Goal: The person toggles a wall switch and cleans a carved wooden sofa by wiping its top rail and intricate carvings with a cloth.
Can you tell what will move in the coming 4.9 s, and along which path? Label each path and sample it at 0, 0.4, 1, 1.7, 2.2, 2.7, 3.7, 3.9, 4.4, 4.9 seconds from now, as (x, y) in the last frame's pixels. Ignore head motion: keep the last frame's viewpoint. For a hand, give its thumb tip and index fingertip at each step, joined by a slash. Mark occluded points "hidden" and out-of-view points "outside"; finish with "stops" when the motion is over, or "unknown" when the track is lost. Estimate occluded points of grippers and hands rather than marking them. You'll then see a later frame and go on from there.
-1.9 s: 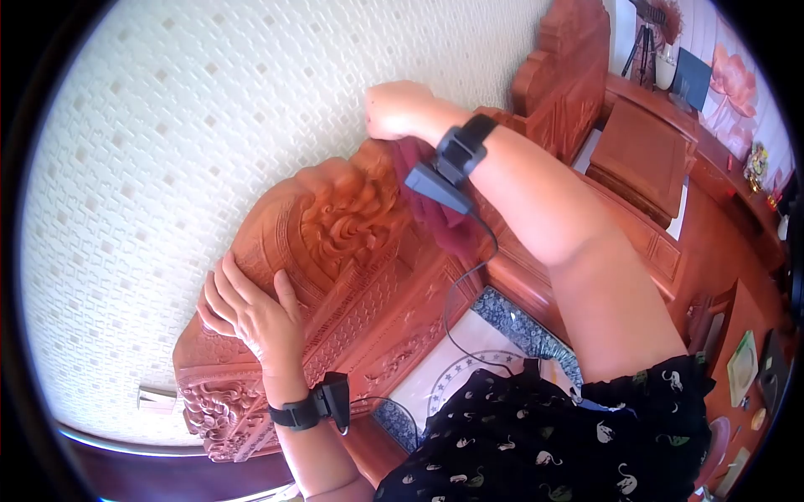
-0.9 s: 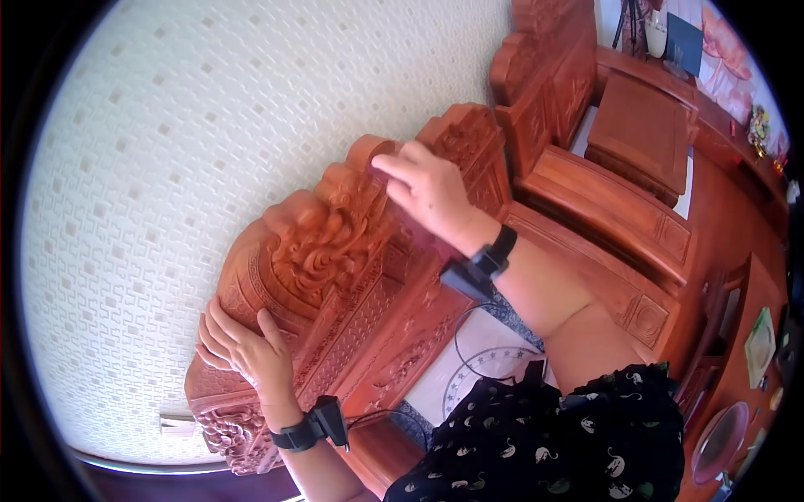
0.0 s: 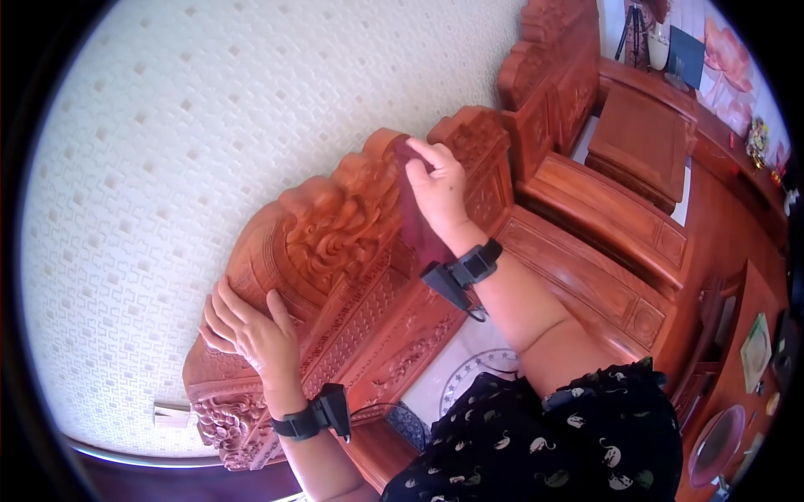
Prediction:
dark red cloth: (416, 216) (426, 212) (421, 217) (427, 223) (431, 183) (440, 188) (428, 167) (422, 163) (427, 178) (426, 238)
right hand: (407, 163)/(405, 144) (423, 162)/(421, 143) (414, 165)/(415, 142) (410, 160)/(402, 145) (402, 123)/(386, 121) (404, 131)/(393, 131) (350, 177)/(340, 178) (331, 173)/(327, 172) (343, 182)/(337, 177) (432, 176)/(420, 173)

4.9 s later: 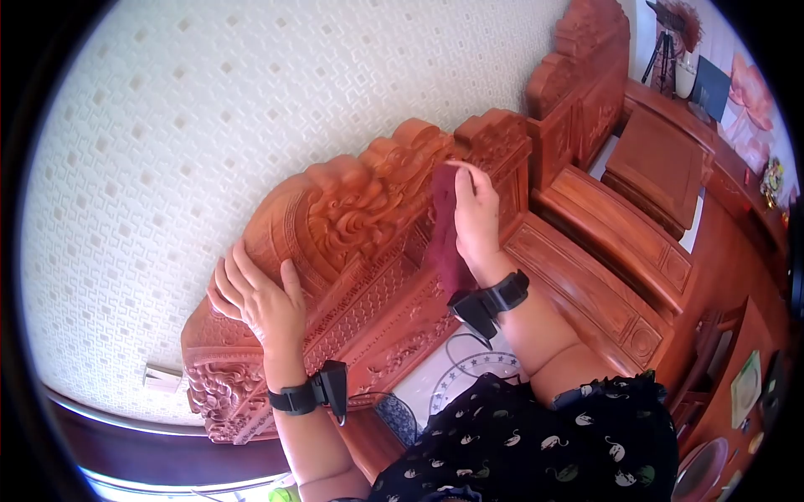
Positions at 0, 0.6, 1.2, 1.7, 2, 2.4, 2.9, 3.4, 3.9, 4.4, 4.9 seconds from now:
dark red cloth: (445, 228) (457, 221) (484, 225) (421, 250) (429, 229) (454, 228) (422, 189) (439, 204) (412, 190) (414, 174) (413, 185)
left hand: (285, 260)/(236, 242) (284, 259)/(237, 242) (293, 210)/(254, 185) (328, 169)/(316, 162) (325, 167)/(319, 159) (321, 166)/(316, 156) (332, 183)/(318, 151) (389, 198)/(396, 204) (381, 182)/(393, 197) (397, 199)/(399, 213) (388, 194)/(396, 206)
right hand: (458, 170)/(446, 165) (378, 184)/(381, 167) (402, 174)/(400, 164) (413, 204)/(406, 192) (434, 212)/(427, 203) (423, 189)/(421, 193) (381, 149)/(372, 161) (370, 147)/(374, 145) (351, 151)/(351, 146) (351, 153)/(355, 153) (349, 152)/(350, 148)

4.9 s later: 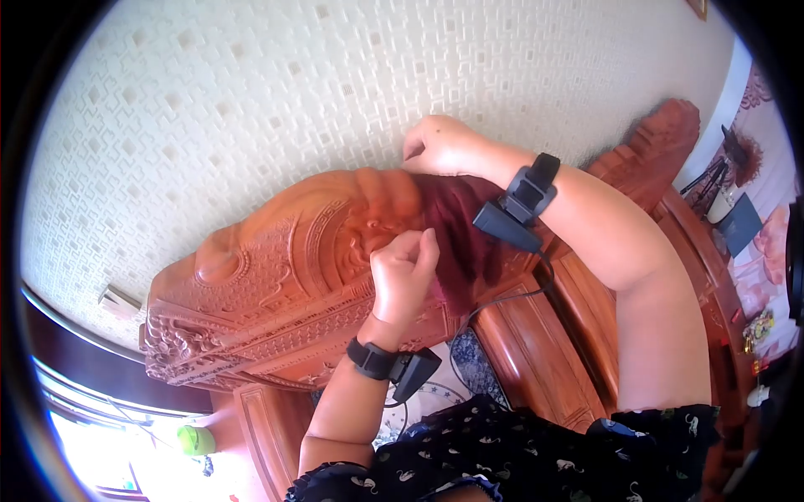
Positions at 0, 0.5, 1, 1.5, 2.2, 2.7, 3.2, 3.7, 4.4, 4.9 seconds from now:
dark red cloth: (457, 232) (457, 240) (469, 288) (482, 302) (514, 250) (503, 239) (509, 228) (509, 233) (527, 232) (517, 243)
left hand: (431, 233)/(431, 246) (434, 233)/(432, 249) (425, 279)/(420, 285) (437, 271)/(439, 278) (490, 239)/(486, 247) (504, 214)/(494, 225) (502, 230)/(490, 242) (504, 229)/(491, 240) (521, 228)/(514, 245) (505, 224)/(518, 230)
right hand: (406, 166)/(408, 161) (409, 164)/(413, 156) (489, 251)/(486, 244) (518, 293)/(500, 295) (522, 186)/(519, 184) (473, 162)/(476, 157) (481, 167)/(480, 166) (483, 165)/(483, 164) (508, 159)/(506, 158) (484, 165)/(486, 164)

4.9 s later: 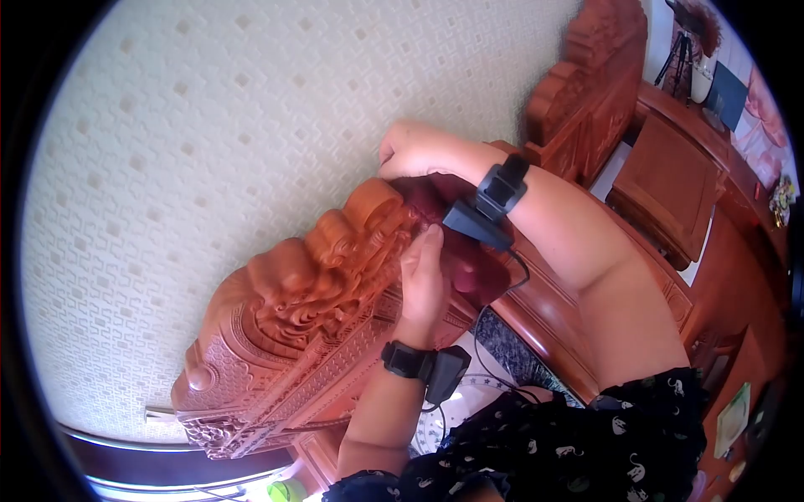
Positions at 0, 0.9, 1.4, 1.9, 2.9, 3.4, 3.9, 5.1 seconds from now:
dark red cloth: (455, 245) (461, 242) (498, 256) (448, 240) (459, 243) (441, 262) (487, 255) (437, 414)
left hand: (429, 231)/(447, 232) (436, 230)/(453, 229) (444, 268)/(449, 275) (228, 289)/(222, 269) (230, 288)/(229, 270) (231, 287)/(231, 270) (231, 289)/(231, 271) (413, 396)/(423, 378)
right hand: (384, 176)/(390, 171) (386, 176)/(394, 173) (496, 176)/(490, 185) (424, 182)/(402, 148) (456, 197)/(439, 161) (434, 203)/(424, 189) (493, 254)/(484, 218) (428, 408)/(406, 387)

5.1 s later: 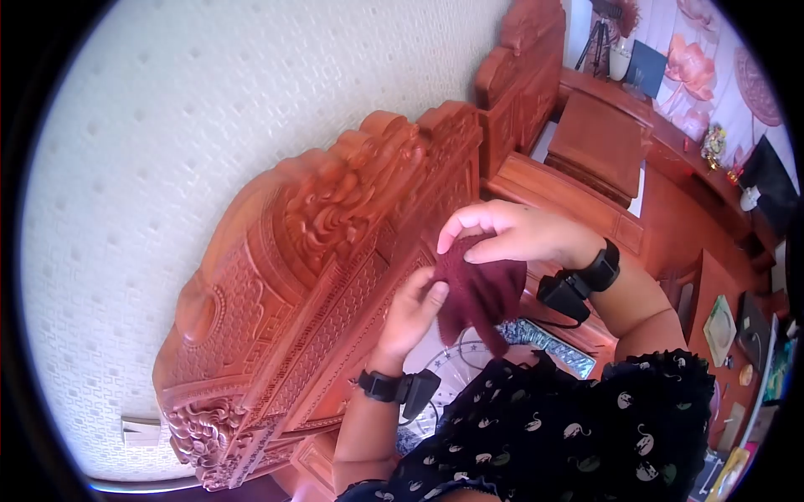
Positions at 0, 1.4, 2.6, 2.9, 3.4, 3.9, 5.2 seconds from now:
dark red cloth: (477, 286) (446, 150) (443, 145) (442, 153) (447, 158) (442, 158) (441, 155)
left hand: (444, 286)/(446, 272) (435, 169)/(445, 168) (431, 169)/(441, 181) (431, 172)/(437, 187) (438, 161)/(447, 177) (442, 180)/(445, 195) (438, 166)/(440, 185)
right hand: (476, 258)/(448, 249) (396, 124)/(392, 122) (403, 129)/(405, 146) (404, 140)/(410, 141) (398, 133)/(398, 133) (399, 138)/(393, 141) (398, 128)/(397, 129)

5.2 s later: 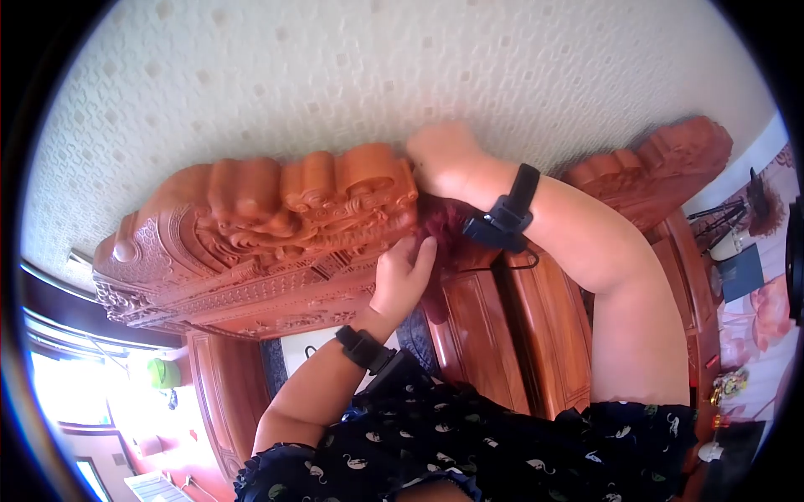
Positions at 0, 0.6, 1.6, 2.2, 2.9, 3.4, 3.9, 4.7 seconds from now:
dark red cloth: (443, 232) (446, 233) (440, 301) (468, 325) (466, 256) (406, 288) (425, 305) (412, 300)
left hand: (429, 242)/(419, 259) (418, 260)/(407, 270) (416, 305)/(401, 309) (392, 284)/(392, 274) (377, 199)/(379, 148) (377, 199)/(379, 147) (226, 257)/(203, 217) unknown
right hand: (422, 168)/(424, 166) (412, 186)/(410, 177) (471, 256)/(475, 244) (489, 301)/(471, 292) (471, 247)/(482, 231) (387, 296)/(395, 277) (442, 280)/(460, 253) (444, 261)/(447, 236)

